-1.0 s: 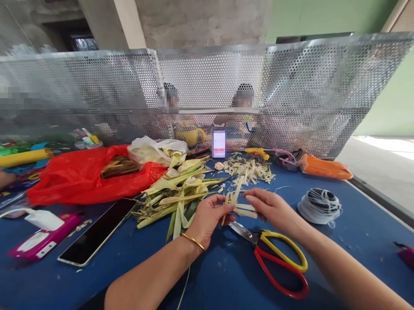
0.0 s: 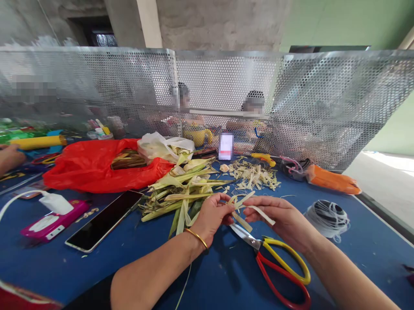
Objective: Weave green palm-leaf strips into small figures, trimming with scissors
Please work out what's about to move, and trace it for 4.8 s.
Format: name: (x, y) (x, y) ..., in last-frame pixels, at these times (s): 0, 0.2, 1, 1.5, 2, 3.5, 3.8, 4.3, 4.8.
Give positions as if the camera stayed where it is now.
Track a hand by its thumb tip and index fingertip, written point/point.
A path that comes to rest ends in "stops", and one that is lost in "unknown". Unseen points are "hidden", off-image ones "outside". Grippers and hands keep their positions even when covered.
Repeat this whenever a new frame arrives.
woven palm-leaf strip figure: (236, 207) (238, 211) (241, 213) (248, 228) (252, 237) (237, 210) (239, 209) (238, 209) (242, 217)
left hand: (239, 205)/(231, 202) (243, 209)/(234, 206) (249, 217)/(239, 213) (260, 236)/(249, 230) (264, 237)/(261, 249) (248, 209)/(245, 210) (246, 204)/(243, 206) (247, 206)/(241, 213) (248, 206)/(248, 223)
right hand: (256, 207)/(245, 205) (252, 201)/(248, 209) (242, 213)/(251, 228) (245, 213)/(252, 221) (249, 202)/(255, 212) (239, 225)/(235, 230) (237, 248)/(229, 246) (247, 211)/(248, 221) (248, 204)/(247, 217)

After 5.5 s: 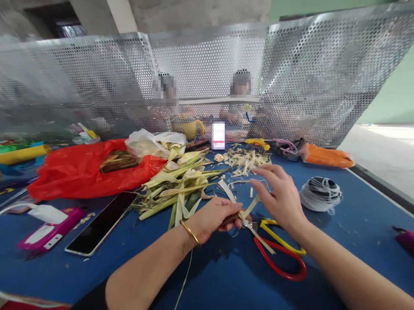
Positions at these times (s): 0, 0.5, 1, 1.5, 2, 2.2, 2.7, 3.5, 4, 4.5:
woven palm-leaf strip figure: (242, 215) (248, 225) (242, 216) (231, 190) (231, 192) (230, 191) (230, 195) (244, 213) (247, 224) (232, 194)
left hand: (248, 203)/(252, 221) (255, 221)/(257, 233) (251, 207)/(250, 220) (238, 192)/(238, 192) (239, 193)/(238, 193) (233, 187)/(236, 191) (238, 191)/(234, 199) (249, 205)/(252, 220) (250, 228)/(248, 242) (234, 188)/(240, 194)
right hand: (251, 181)/(250, 175) (242, 195)/(247, 203) (243, 194)/(242, 198) (245, 208)/(235, 205) (238, 219)/(227, 215) (244, 192)/(242, 189) (242, 199)/(250, 214) (256, 178)/(257, 173) (237, 200)/(242, 212) (261, 175)/(258, 172)

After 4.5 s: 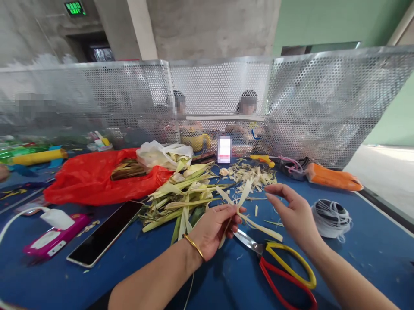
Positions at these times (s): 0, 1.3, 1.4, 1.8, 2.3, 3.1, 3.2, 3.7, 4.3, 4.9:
woven palm-leaf strip figure: (237, 212) (234, 208) (235, 210) (235, 204) (236, 210) (243, 201) (242, 203) (234, 205) (251, 249) (235, 213)
left hand: (240, 206)/(245, 212) (233, 202)/(239, 207) (236, 202)/(241, 208) (240, 205)/(242, 206) (241, 209)/(240, 206) (239, 205)/(243, 203) (244, 214)/(247, 209) (239, 206)/(240, 207) (266, 245)/(264, 259) (243, 217)/(245, 210)
right hand: (266, 194)/(264, 190) (242, 221)/(237, 205) (243, 216)/(238, 207) (241, 210)/(241, 220) (232, 224)/(244, 239) (247, 209)/(252, 223) (247, 211)/(252, 224) (240, 226)/(242, 235) (242, 219)/(250, 232) (248, 221)/(241, 222)

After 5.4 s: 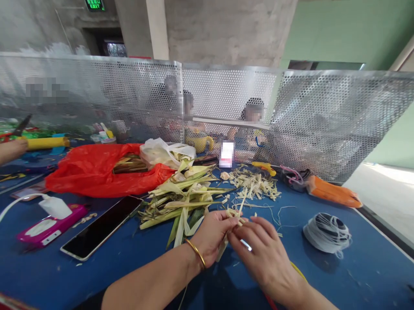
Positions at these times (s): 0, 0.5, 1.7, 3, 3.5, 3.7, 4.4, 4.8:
woven palm-leaf strip figure: (237, 220) (243, 222) (246, 230) (243, 217) (243, 226) (246, 228) (253, 248) (241, 225)
left hand: (248, 219)/(245, 219) (249, 225)/(251, 221) (256, 237)/(255, 242) (244, 224)/(243, 222) (243, 231)/(244, 231) (244, 235)/(249, 237) (261, 258)/(251, 268) (256, 234)/(244, 244)
right hand: (236, 243)/(226, 236) (249, 218)/(251, 228) (250, 220)/(253, 233) (248, 217)/(253, 226) (246, 223)/(246, 223) (249, 217)/(247, 230) (248, 218)/(250, 227) (247, 221)/(248, 231)

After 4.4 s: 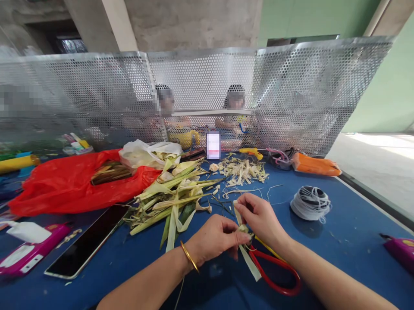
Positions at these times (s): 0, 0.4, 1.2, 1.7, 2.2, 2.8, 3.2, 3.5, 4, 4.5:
woven palm-leaf strip figure: (243, 231) (229, 211) (225, 206) (222, 206) (223, 205) (230, 212) (236, 230) (239, 233) (231, 215) (232, 217)
left hand: (250, 239)/(242, 250) (242, 217)/(233, 229) (237, 210)/(233, 217) (229, 200)/(227, 206) (226, 195)/(231, 206) (237, 210)/(233, 220) (244, 228)/(239, 235) (248, 228)/(249, 246) (239, 212)/(241, 223) (238, 211)/(237, 222)
right hand: (236, 204)/(239, 211) (235, 207)/(238, 216) (222, 235)/(223, 238) (223, 242)/(221, 256) (230, 208)/(236, 221) (234, 200)/(238, 213) (235, 206)/(231, 199) (231, 211)/(240, 222) (239, 193)/(239, 195) (245, 190)/(242, 193)

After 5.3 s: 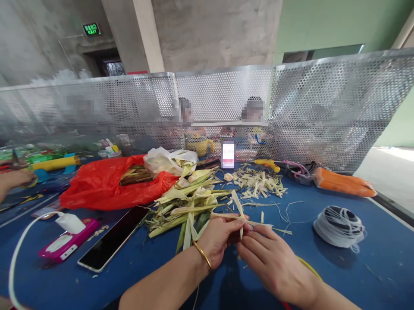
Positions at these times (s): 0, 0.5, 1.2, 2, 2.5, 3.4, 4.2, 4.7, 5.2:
woven palm-leaf strip figure: (243, 218) (238, 215) (239, 215) (256, 251) (258, 252) (241, 218) (243, 216) (252, 218) (248, 224)
left hand: (251, 222)/(249, 218) (240, 209)/(244, 212) (245, 211)/(242, 219) (265, 243)/(266, 262) (268, 257)/(262, 271) (249, 217)/(246, 226) (249, 218)/(247, 212) (241, 215)/(250, 214) (254, 224)/(255, 228)
right hand: (246, 254)/(237, 257) (248, 223)/(250, 230) (253, 220)/(256, 236) (253, 218)/(249, 220) (249, 228)/(252, 237) (246, 223)/(252, 237) (257, 218)/(256, 230) (268, 211)/(259, 214) (259, 218)/(255, 223)

